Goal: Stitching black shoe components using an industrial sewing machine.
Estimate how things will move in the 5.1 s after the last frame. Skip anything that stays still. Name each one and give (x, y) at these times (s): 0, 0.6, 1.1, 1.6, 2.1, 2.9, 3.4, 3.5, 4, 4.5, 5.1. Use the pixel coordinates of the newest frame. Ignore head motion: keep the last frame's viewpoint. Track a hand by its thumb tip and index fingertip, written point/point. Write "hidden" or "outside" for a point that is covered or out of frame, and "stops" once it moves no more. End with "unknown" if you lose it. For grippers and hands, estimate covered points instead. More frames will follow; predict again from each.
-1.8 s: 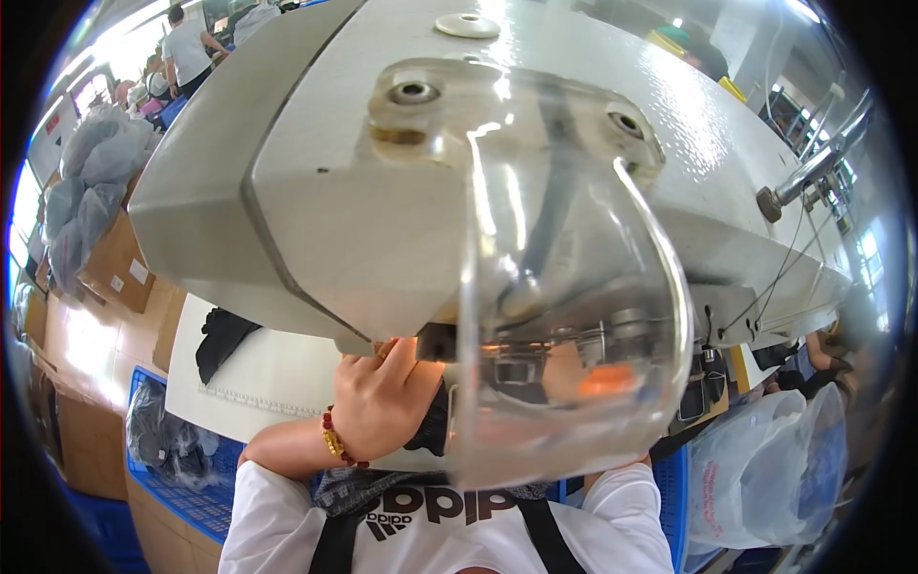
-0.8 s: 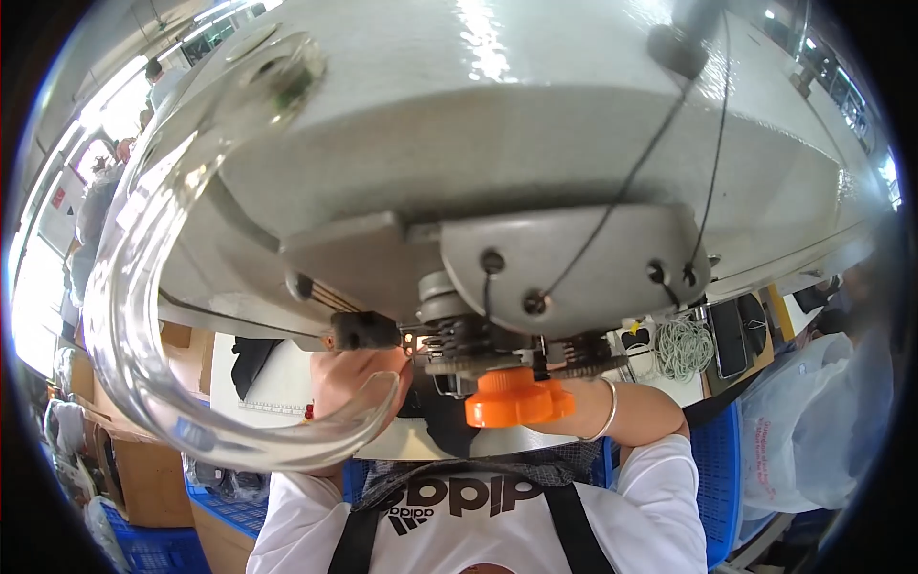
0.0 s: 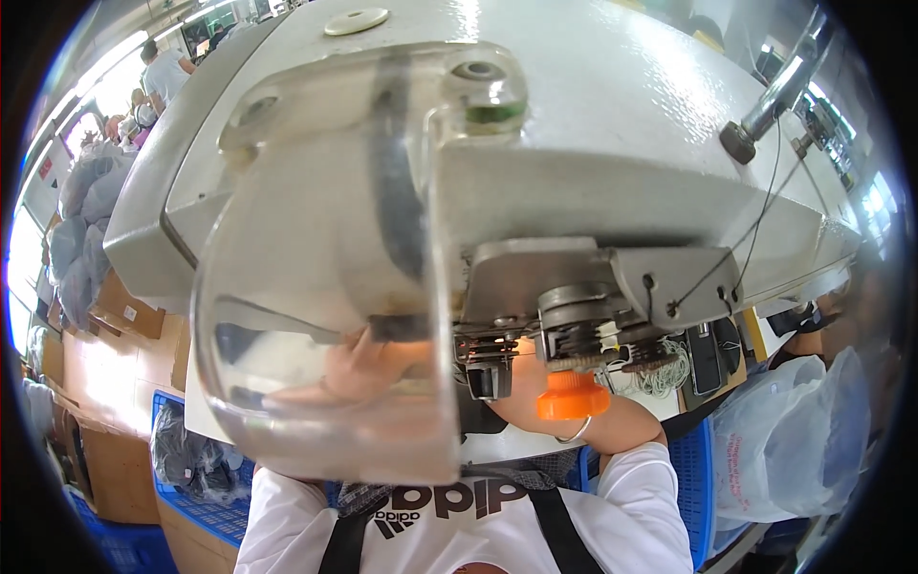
black fabric shoe panel: (473, 410) (442, 411) (468, 410) (456, 377) (452, 403) (456, 403) (459, 383) (457, 380) (452, 379) (446, 372) (440, 379)
left hand: (414, 362)/(423, 340) (399, 379)/(407, 363) (415, 368)/(418, 350) (400, 346)/(416, 341) (401, 373)/(407, 356) (417, 381)/(425, 372) (425, 360)/(422, 364) (423, 357)/(422, 364) (416, 345)/(421, 332) (403, 365)/(408, 344) (414, 355)/(412, 334)
right hand: (471, 403)/(465, 375) (476, 382)/(484, 377) (470, 385)/(460, 362) (468, 383)/(452, 352) (487, 366)/(456, 352) (484, 368)/(467, 358) (483, 390)/(468, 371) (483, 385)/(470, 367) (473, 373)/(462, 362) (465, 363)/(456, 351) (462, 360)/(458, 352)

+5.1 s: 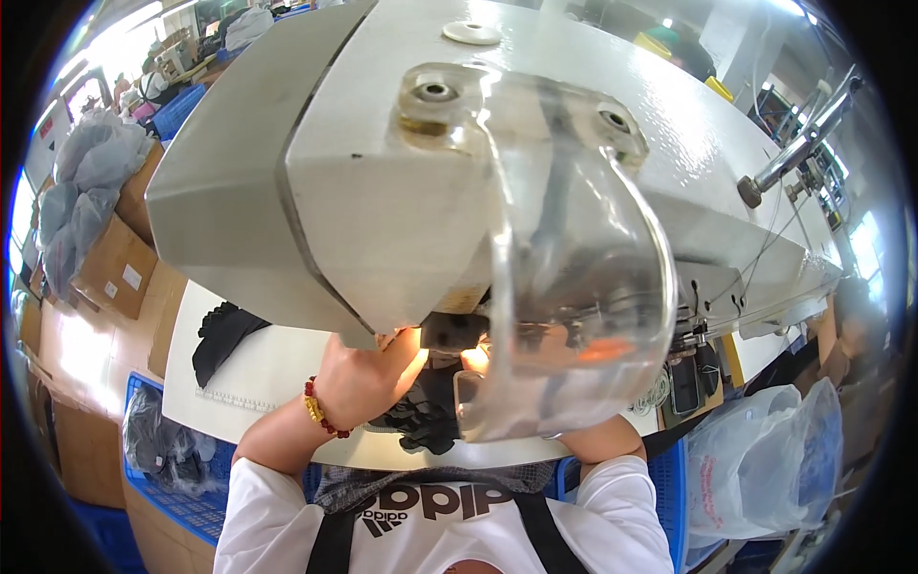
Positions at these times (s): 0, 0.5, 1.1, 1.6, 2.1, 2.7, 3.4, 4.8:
black fabric shoe panel: (436, 382) hidden hidden hidden (272, 355) (261, 442) (233, 332) (221, 347)
metal thread snips: hidden (585, 385) (585, 385) (582, 381) (584, 392) (312, 423) (482, 420) (605, 395)
left hand: (413, 356)/(414, 336) (384, 332)/(382, 308) (348, 267)/(359, 249) (337, 245)/(356, 234) (264, 369)/(262, 355) (260, 454)/(253, 454) (212, 342)/(210, 341) (392, 380)/(399, 369)
right hand: (457, 366)/(453, 358) (473, 371)/(467, 363) (483, 446)/(482, 435) (582, 400)/(593, 393) (598, 402)/(599, 389) (330, 430)/(345, 420) (491, 423)/(499, 413) (535, 389)/(547, 366)

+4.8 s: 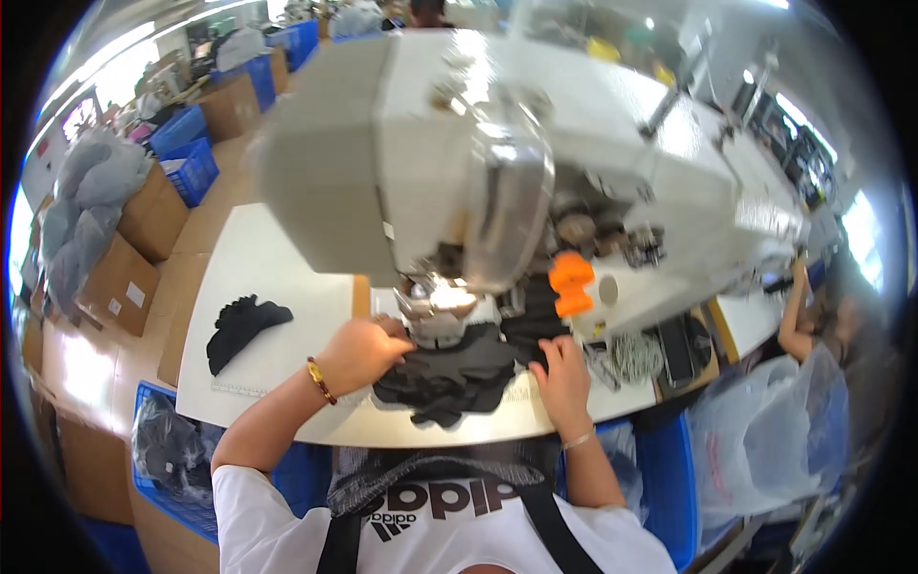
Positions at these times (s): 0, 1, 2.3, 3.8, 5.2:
black fabric shoe panel: (448, 359) (440, 336) (479, 379) (432, 358) (462, 383)
left hand: (402, 361)/(408, 350) (411, 346)/(419, 341) (409, 338)/(416, 320) (407, 332)/(411, 317) (417, 334)/(421, 320)
right hand: (535, 369)/(544, 345) (513, 333)/(503, 321) (488, 339)/(470, 317) (492, 323)/(468, 304) (468, 366)/(472, 353)

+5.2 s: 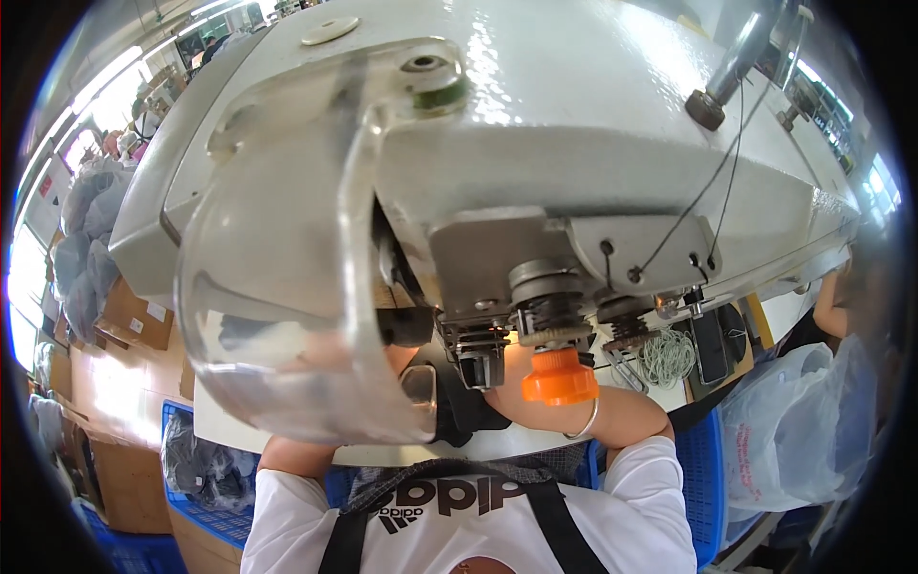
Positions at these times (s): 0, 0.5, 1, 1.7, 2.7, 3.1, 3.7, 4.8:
black fabric shoe panel: (462, 409) (461, 411) (486, 410) (461, 406) (459, 399) (455, 399) (465, 363) (448, 355)
left hand: (409, 356)/(412, 341) (415, 376)/(419, 371) (404, 353)/(412, 336) (407, 366)/(411, 351) (415, 351)/(414, 338) (409, 374)/(414, 364) (424, 367)/(425, 357) (425, 366)/(410, 328)
right hand: (468, 391)/(472, 376) (463, 391)/(478, 380) (471, 385)/(475, 366) (465, 401)/(453, 369) (485, 357)/(462, 343) (485, 350)/(454, 343) (482, 370)/(467, 352) (474, 362)/(471, 354)

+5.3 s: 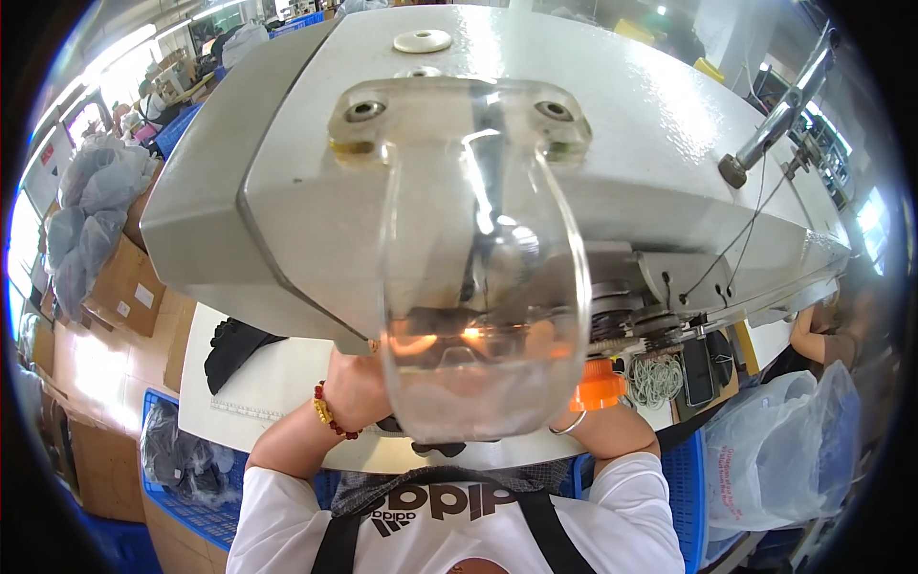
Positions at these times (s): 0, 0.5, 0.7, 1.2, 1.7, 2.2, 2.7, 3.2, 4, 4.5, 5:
black fabric shoe panel: (445, 356) (350, 343) (322, 338) (273, 328) (249, 344) (237, 350) stops
black fabric shoe panel: hidden hidden hidden (444, 377) (444, 377) (462, 380) (433, 393) (450, 378) (489, 415) (486, 376) (495, 368)
small black fabric strip: hidden hidden hidden (551, 372) (547, 369) (540, 367) (489, 391) hidden hidden hidden hidden
left hand: (427, 371)/(418, 339) (343, 296)/(348, 293) (363, 272)/(363, 265) (241, 348)/(244, 341) (272, 350)/(264, 329) (403, 389)/(415, 379) (409, 387)/(426, 375) (411, 372)/(416, 360) (409, 370)/(412, 364) (430, 368)/(436, 350) (437, 366)/(440, 350)
right hand: (477, 366)/(469, 355) (560, 344)/(575, 343) (561, 383)/(572, 378) (555, 400)/(569, 373) (553, 387)/(569, 369) (562, 367)/(559, 360) (499, 359)/(490, 348) (497, 366)/(475, 344) (486, 379)/(483, 363) (505, 367)/(506, 323) (521, 351)/(529, 312)

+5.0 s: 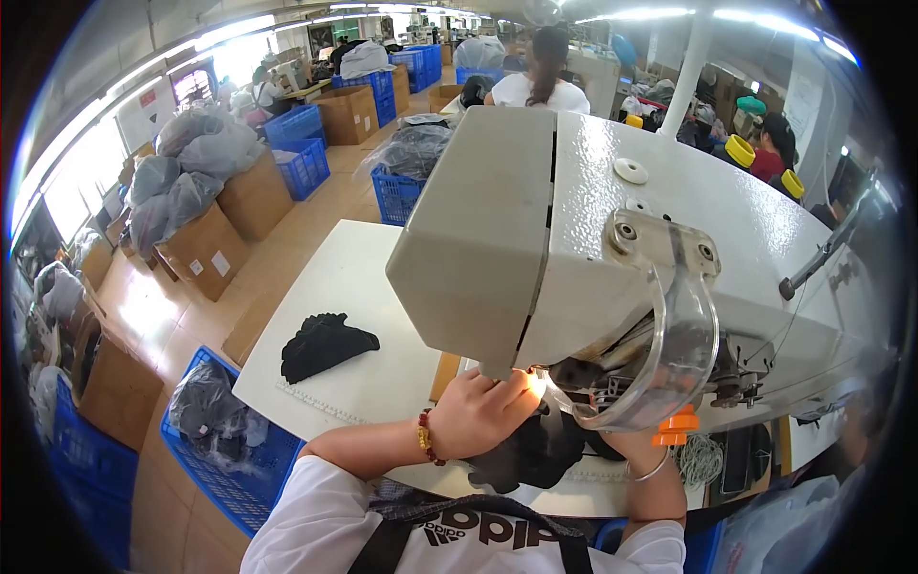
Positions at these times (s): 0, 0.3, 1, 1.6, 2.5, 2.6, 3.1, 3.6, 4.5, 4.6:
black fabric shoe panel: (559, 423) (519, 435) (485, 439) (519, 456) (517, 461) (517, 460) (527, 458) (525, 470) (540, 472) (540, 472)
left hand: (523, 406)/(530, 393) (507, 408)/(524, 392) (497, 400)/(508, 394) (501, 406)/(512, 395) (493, 407)/(502, 391) (496, 411)/(506, 396) (507, 406)/(521, 391) (490, 401)/(492, 382) (476, 400)/(490, 385) (476, 399)/(490, 385)
right hand: (586, 413)/(602, 379) (569, 402)/(563, 377) (570, 426)/(569, 391) (571, 416)/(570, 413) (541, 450)/(547, 427) (543, 448)/(549, 427) (541, 449)/(549, 423) (549, 438)/(551, 420) (549, 431)/(538, 406) (552, 429)/(537, 405)

